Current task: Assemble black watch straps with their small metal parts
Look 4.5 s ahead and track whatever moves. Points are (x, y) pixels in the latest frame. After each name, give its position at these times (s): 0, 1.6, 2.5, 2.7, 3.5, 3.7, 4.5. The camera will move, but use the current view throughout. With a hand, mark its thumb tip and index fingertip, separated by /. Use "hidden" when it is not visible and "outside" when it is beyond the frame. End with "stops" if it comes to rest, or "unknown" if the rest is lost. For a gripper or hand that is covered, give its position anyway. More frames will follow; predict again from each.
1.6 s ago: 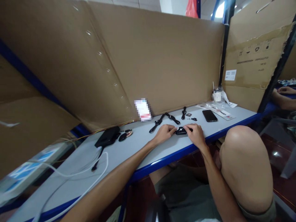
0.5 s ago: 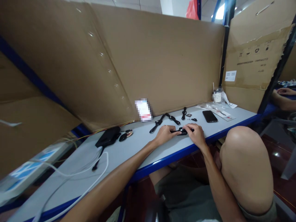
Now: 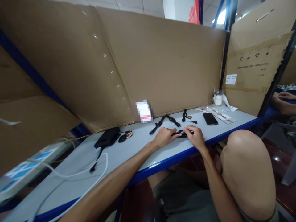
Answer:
black watch with straps: (181, 133) (165, 120) (172, 122) stops
left hand: (180, 134)/(174, 137) (164, 125)/(163, 122) (168, 129)/(171, 128) (170, 126)/(171, 123) (172, 128)/(170, 127) (168, 119)/(168, 125) (167, 120)/(168, 126)
right hand: (184, 128)/(183, 134) (151, 194)/(154, 194) unknown

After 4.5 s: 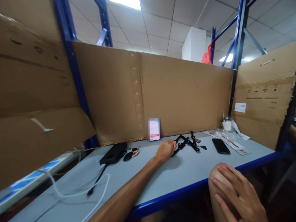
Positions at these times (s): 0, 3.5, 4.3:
black watch with straps: (193, 138) hidden (187, 131)
left hand: (176, 142)/(175, 148) (172, 151)/(174, 156) (177, 143)/(176, 136)

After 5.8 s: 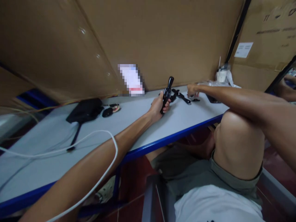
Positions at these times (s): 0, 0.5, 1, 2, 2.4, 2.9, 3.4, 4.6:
small square metal watch back: hidden (189, 99) (189, 91) (183, 92) (181, 93) (175, 95) (173, 94) (173, 90)
left hand: (163, 88)/(168, 99) (165, 87)/(168, 99) (167, 95)/(168, 100) (169, 92)/(170, 102) (169, 92)/(169, 102) (170, 92)/(169, 102) (174, 96)/(170, 103) (173, 94)/(169, 100)

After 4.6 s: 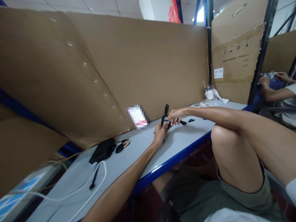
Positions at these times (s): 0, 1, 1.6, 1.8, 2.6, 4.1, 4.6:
right hand: (165, 121)/(169, 124) (188, 122)/(188, 121) unknown

